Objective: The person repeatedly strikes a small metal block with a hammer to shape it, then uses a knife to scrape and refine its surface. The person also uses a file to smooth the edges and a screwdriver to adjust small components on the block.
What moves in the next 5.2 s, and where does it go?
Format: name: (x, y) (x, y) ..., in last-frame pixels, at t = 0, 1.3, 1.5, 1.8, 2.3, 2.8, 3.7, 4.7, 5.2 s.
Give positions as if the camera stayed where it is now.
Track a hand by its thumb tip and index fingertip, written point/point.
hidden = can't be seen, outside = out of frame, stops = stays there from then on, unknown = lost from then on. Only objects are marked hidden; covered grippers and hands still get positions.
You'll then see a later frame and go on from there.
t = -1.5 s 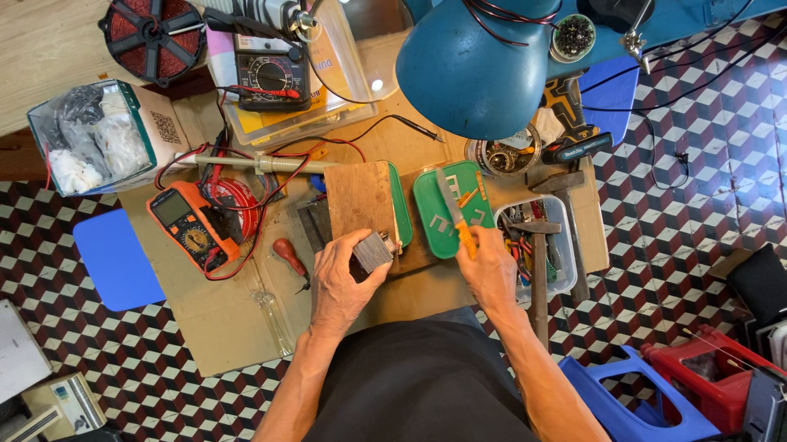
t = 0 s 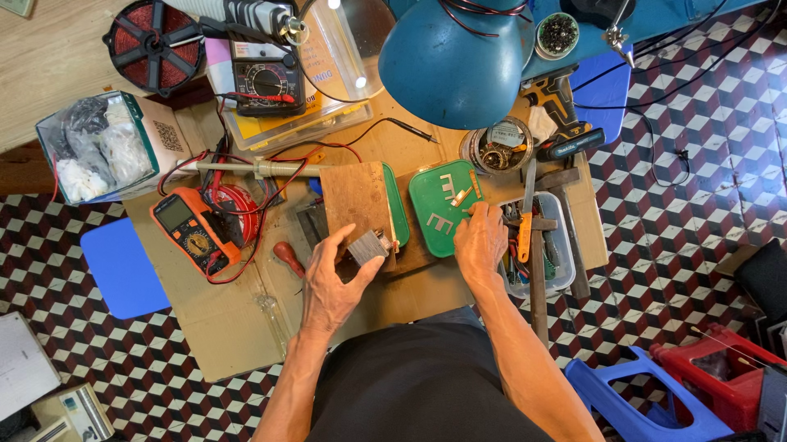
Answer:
E-shaped metal lamination: (448, 185) (448, 185) (448, 185) (448, 185) (448, 185) (448, 185) (438, 179) (427, 186) (428, 191)
left hand: (378, 264)/(350, 228) (443, 244)/(427, 221) (441, 242)/(427, 221) (440, 237)/(426, 220) (442, 229)/(438, 219) (448, 226)/(444, 217) (447, 256)/(431, 235) (432, 208)/(425, 172) (430, 210)/(425, 172)
right hand: (465, 223)/(475, 210) (449, 234)/(456, 217) (448, 234)/(458, 224) (450, 231)/(455, 230) (447, 231)/(446, 232) (450, 225)/(447, 222) (439, 188)/(450, 182) (464, 205)/(453, 197) (434, 204)/(428, 190)

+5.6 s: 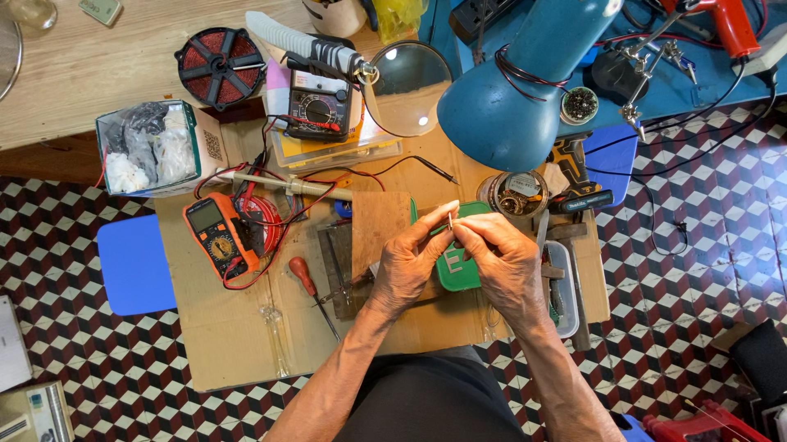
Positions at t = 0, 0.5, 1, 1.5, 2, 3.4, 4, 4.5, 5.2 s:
knife with orange handle: (540, 247) (540, 247) (540, 247) (540, 247) (549, 258) (450, 240) (450, 238) (452, 241) (460, 246)
E-shaped metal lamination: (450, 222) (451, 223) (453, 222) (435, 217) (421, 249) (425, 206) (428, 206) (434, 207) (446, 211)
left hand: (453, 237)/(453, 204) (453, 238)/(453, 207) (453, 238)/(454, 206) (439, 224)/(433, 193) (408, 244)/(412, 231) (417, 206)/(419, 203) (420, 205)/(424, 202) (424, 207)/(430, 207) (439, 214)/(446, 211)
right hand: (458, 232)/(455, 220) (460, 234)/(455, 223) (461, 229)/(459, 222) (476, 223)/(466, 221) (548, 263)/(564, 261) (454, 218)/(427, 210) (455, 218)/(429, 201) (455, 224)/(434, 206) (462, 230)/(449, 210)

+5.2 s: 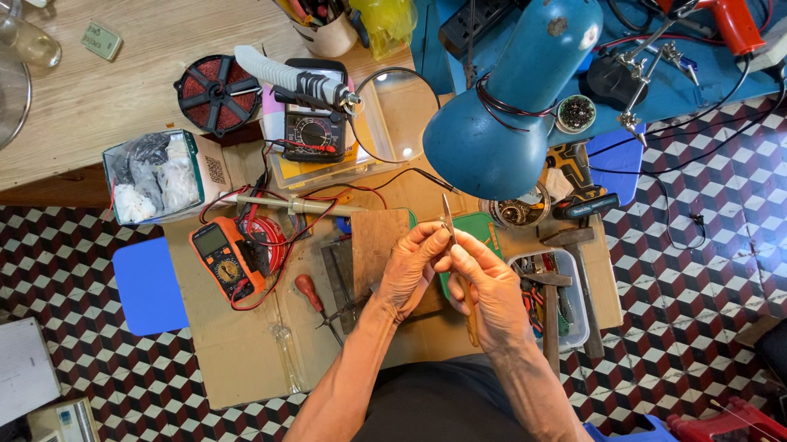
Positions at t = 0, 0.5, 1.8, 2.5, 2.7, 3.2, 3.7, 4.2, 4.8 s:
knife with orange handle: (460, 269) (497, 284) (575, 281) stops
E-shaped metal lamination: (445, 231) (478, 258) (457, 303) (452, 307) (455, 310) (456, 312) (458, 308) (462, 308) (464, 313)
E-shaped metal lamination: hidden hidden (482, 257) (489, 277) (478, 291) (461, 302) (461, 303) (464, 305) (466, 309)
left hand: (439, 234)/(446, 231) (468, 243)/(484, 245) (461, 298)/(460, 294) (446, 296)/(454, 294) (447, 295)/(454, 295) (445, 297)/(457, 290) (446, 298)/(457, 289) (443, 294)/(457, 292) (453, 302)/(464, 301)
right hand: (461, 252)/(448, 230) (500, 262)/(483, 244) (501, 268)/(505, 263) (498, 279)/(486, 271) (489, 291)/(480, 282) (472, 307)/(465, 298) (466, 315)/(464, 300) (469, 316)/(466, 305) (472, 319)/(471, 305)

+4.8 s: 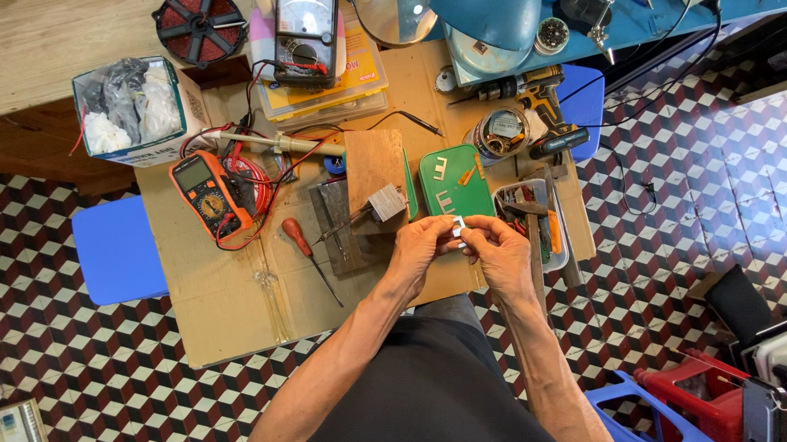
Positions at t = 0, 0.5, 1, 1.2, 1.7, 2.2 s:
knife with orange handle: (552, 211) (552, 211) (552, 211) (552, 211) (556, 202) (530, 199)
E-shaped metal lamination: (457, 230) (448, 240) (466, 252) (468, 228) (450, 195) (417, 159)
left hand: (447, 219)/(457, 221) (440, 235)/(443, 232) (467, 256)/(468, 224) (471, 231)/(472, 226) (454, 197)/(459, 198) (421, 160)/(417, 151)
right hand: (466, 232)/(464, 223) (456, 249)/(454, 235) (477, 252)/(467, 257) (486, 232)/(475, 235) (550, 210)/(554, 214) (534, 187)/(524, 185)

